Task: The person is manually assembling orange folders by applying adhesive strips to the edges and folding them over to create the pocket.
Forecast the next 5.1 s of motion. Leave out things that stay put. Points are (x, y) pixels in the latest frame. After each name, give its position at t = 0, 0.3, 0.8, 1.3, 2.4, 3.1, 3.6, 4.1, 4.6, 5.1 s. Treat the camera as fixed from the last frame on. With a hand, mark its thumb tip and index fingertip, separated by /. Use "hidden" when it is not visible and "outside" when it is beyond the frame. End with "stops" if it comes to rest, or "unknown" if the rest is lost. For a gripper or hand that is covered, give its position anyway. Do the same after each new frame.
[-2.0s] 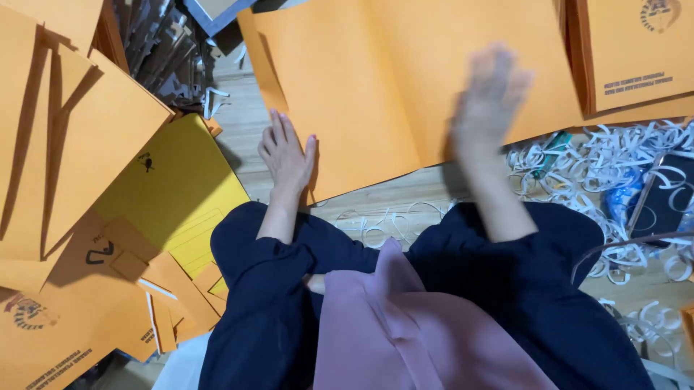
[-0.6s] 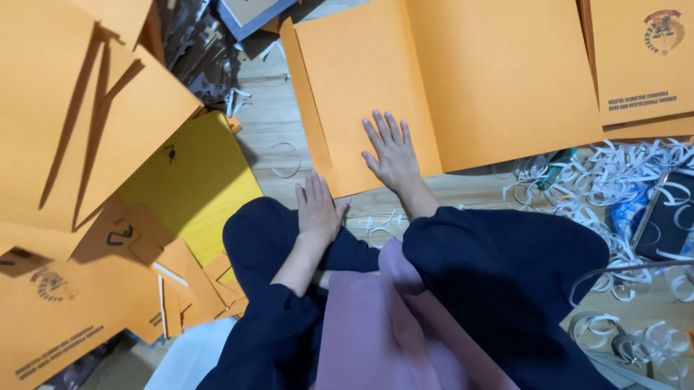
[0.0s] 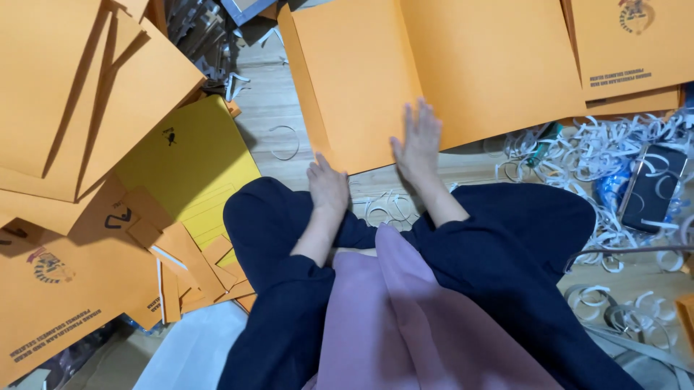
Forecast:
open orange folder: (412, 60) (408, 56) (404, 55) (399, 81) (428, 65) stops
orange adhesive paper strip: hidden hidden hidden hidden (157, 211) (392, 141) (405, 145) (401, 145) stops
white tape backing strip: hidden hidden hidden hidden hidden (408, 138) (411, 153) (406, 154) stops
left hand: (345, 174)/(321, 158) (320, 164)/(310, 135) (311, 160)/(309, 131) (222, 176)/(208, 156) (169, 221)/(154, 190) (373, 169)/(368, 163) (363, 163)/(365, 167) stops
right hand: (390, 140)/(407, 106) (385, 143)/(410, 110) (514, 112)/(525, 118) (515, 104)/(510, 100) (493, 124)/(530, 103) (395, 147)/(399, 152) (375, 167)/(372, 163) stops

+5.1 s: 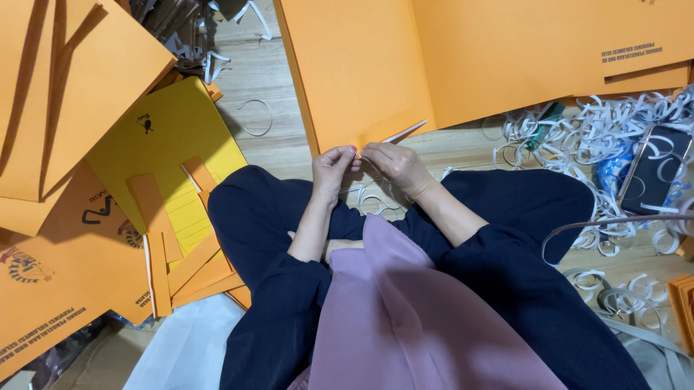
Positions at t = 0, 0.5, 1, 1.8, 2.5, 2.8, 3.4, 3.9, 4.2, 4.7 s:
orange adhesive paper strip: (390, 128) (391, 127) (392, 128) (352, 104) (318, 108) (357, 125) (377, 130) stops
white tape backing strip: (394, 138) (394, 137) (396, 138) (425, 99) hidden hidden hidden hidden hidden hidden
left hand: (352, 150)/(355, 151) (354, 150)/(356, 152) (354, 150)/(357, 152) (309, 143)/(311, 143) (319, 150)/(312, 155) (337, 143)/(320, 117) (326, 149)/(328, 143) (332, 148)/(326, 146) stops
right hand: (366, 154)/(363, 151) (365, 156)/(366, 152) (364, 158)/(364, 154) (452, 104)/(458, 107) (354, 188)/(354, 168) (388, 126)/(390, 127) (417, 124)/(422, 122) (411, 127)/(414, 125) stops

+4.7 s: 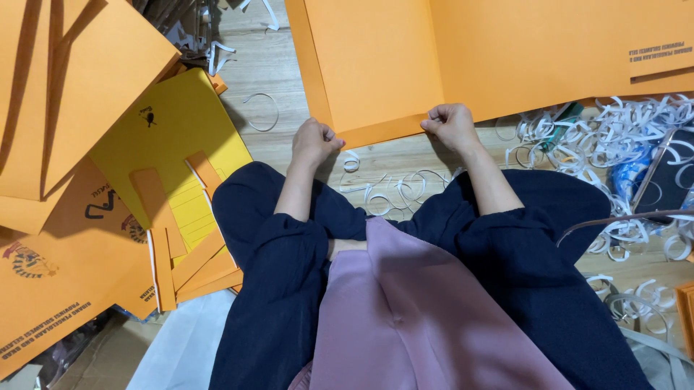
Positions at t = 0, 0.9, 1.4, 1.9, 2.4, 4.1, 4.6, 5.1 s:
open orange folder: (437, 41) (437, 41) (437, 41) (437, 41) (437, 41) (433, 11) outside outside
left hand: (340, 144)/(332, 147) (339, 145)/(333, 148) (340, 145)/(333, 147) (342, 147)/(333, 148) (341, 143)/(341, 143) (315, 87)/(312, 74) outside (303, 107)/(262, 105)
right hand: (425, 126)/(427, 124) (424, 129)/(427, 127) (423, 129)/(428, 126) (422, 130)/(426, 126) (382, 141)/(379, 147) (436, 114)/(438, 86) unknown

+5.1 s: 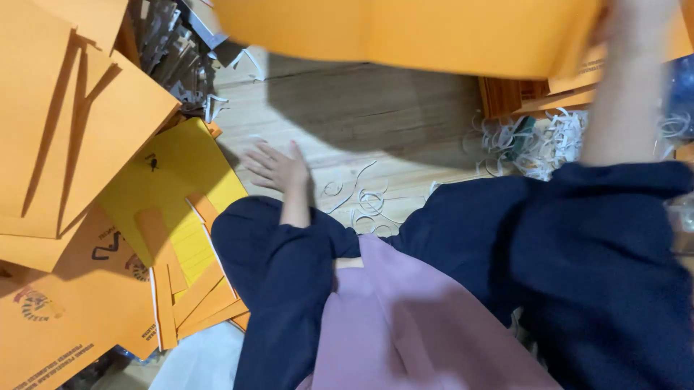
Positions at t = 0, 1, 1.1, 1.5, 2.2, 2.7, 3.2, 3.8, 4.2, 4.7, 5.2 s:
open orange folder: (374, 22) (341, 62) (321, 61) (316, 75) (323, 88) stops
orange adhesive paper strip: hidden outside outside outside (372, 2) stops
left hand: (297, 138)/(259, 138) (302, 134)/(285, 132) (266, 131)/(249, 133) (278, 160)/(225, 173) (417, 223)/(408, 223) (429, 213)/(424, 219) (365, 168)/(362, 139) (362, 169)/(351, 138) (366, 166)/(353, 136) (363, 166)/(355, 135) (191, 222)/(178, 228)
right hand: outside (456, 84)/(462, 81) (440, 81)/(445, 75) (411, 93)/(417, 84) (444, 149)/(443, 152) (425, 200)/(423, 202) (436, 151)/(433, 141) (426, 133)/(438, 111) (421, 132)/(428, 107) (426, 164)/(431, 148) (416, 163)/(428, 136)

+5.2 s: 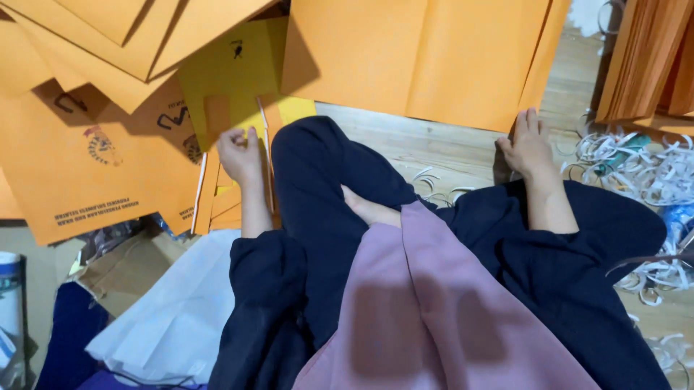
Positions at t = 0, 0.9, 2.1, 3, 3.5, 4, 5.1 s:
orange adhesive paper strip: hidden hidden (456, 99) (491, 94) (484, 98) (469, 108) (468, 103)
white tape backing strip: hidden hidden (460, 87) (499, 102) (488, 106) (476, 114) (475, 111)
left hand: (256, 131)/(242, 132) (240, 122)/(238, 118) (486, 131)/(491, 131) (441, 129)/(432, 109) (429, 130)/(428, 131) stops
right hand: (498, 139)/(521, 115) (499, 131)/(522, 110) (459, 161)/(470, 157) (467, 128)/(469, 129) (459, 128)/(461, 133) (447, 137)/(446, 134) (449, 135)/(449, 133)

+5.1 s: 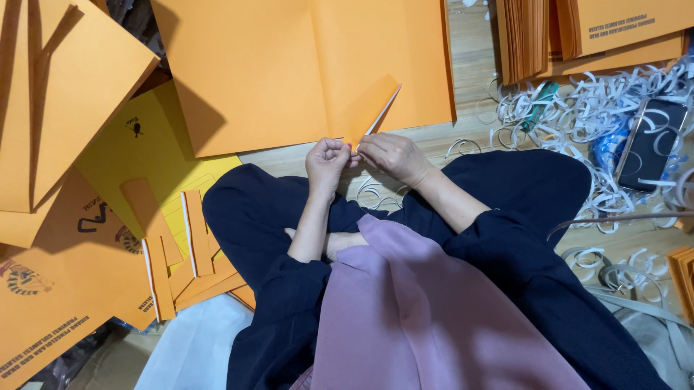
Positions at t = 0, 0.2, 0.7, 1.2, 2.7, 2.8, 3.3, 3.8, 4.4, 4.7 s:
orange adhesive paper strip: (371, 112) (370, 110) (317, 94) (340, 87) (394, 112) (393, 113) stops
white tape backing strip: (380, 117) (379, 116) (478, 75) hidden hidden hidden hidden hidden hidden hidden
left hand: (347, 147)/(344, 148) (348, 147)/(345, 149) (281, 144)/(278, 142) (325, 134)/(320, 136) (356, 126)/(348, 129) (354, 127)/(346, 132) (354, 129)/(343, 131) stops
right hand: (361, 150)/(361, 147) (360, 150)/(360, 148) (489, 79)/(495, 78) (340, 164)/(342, 141) (437, 108)/(442, 103) (436, 110)/(440, 105) (432, 115)/(437, 111) stops

